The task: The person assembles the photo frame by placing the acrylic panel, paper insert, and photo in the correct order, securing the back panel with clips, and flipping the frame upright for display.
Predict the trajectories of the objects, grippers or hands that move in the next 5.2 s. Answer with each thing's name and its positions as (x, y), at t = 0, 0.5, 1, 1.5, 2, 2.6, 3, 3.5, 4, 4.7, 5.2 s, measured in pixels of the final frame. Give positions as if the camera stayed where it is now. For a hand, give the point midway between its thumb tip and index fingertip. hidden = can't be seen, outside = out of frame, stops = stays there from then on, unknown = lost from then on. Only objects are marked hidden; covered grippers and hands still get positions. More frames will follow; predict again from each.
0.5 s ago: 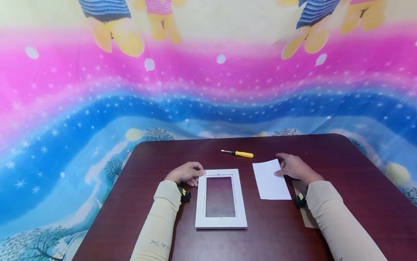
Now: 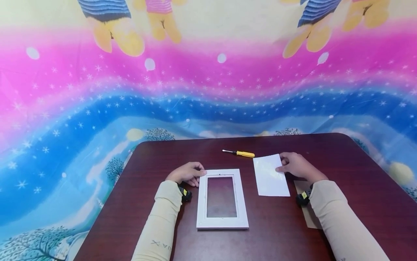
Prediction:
white-backed photo: (271, 176) (276, 177) (275, 177) (277, 172) (281, 169) (274, 173) (271, 171) stops
right hand: (280, 165) (281, 163) (281, 162) (284, 158) (289, 155) (283, 157) (283, 160) (284, 161) (284, 161) (283, 160) (281, 160)

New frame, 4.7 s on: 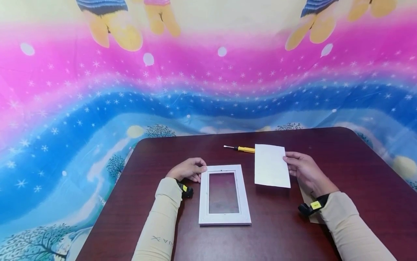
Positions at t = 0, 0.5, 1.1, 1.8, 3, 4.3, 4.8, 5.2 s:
white-backed photo: (272, 166) (270, 166) (281, 162) (302, 156) (278, 156) (258, 166) (250, 169) (245, 172)
right hand: (285, 156) (283, 156) (288, 150) (296, 144) (285, 149) (268, 156) (261, 159) (256, 161)

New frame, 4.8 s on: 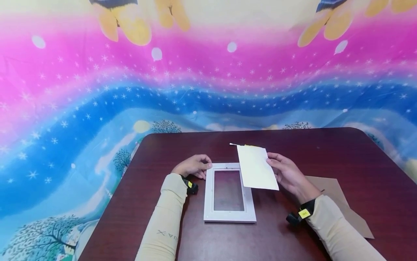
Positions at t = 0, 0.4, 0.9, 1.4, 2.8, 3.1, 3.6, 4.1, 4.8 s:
white-backed photo: (257, 167) (251, 171) (244, 174) (240, 175) (234, 180) (232, 182) (231, 183) (230, 186) (229, 188)
right hand: (268, 158) (263, 160) (257, 163) (253, 164) (247, 168) (246, 169) (244, 171) (243, 173) (241, 175)

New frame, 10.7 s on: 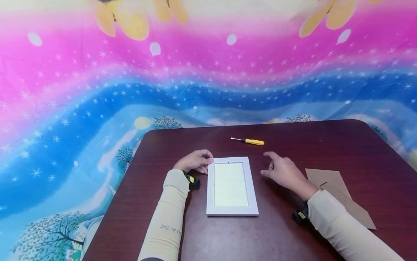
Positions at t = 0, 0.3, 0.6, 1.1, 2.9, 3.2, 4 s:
brown back panel with stand: (333, 188) (333, 188) (333, 188) (333, 188) (333, 188) (333, 188) (331, 198)
right hand: (265, 164) (276, 160) (287, 159) (314, 165) (348, 200) (348, 203) (345, 204)

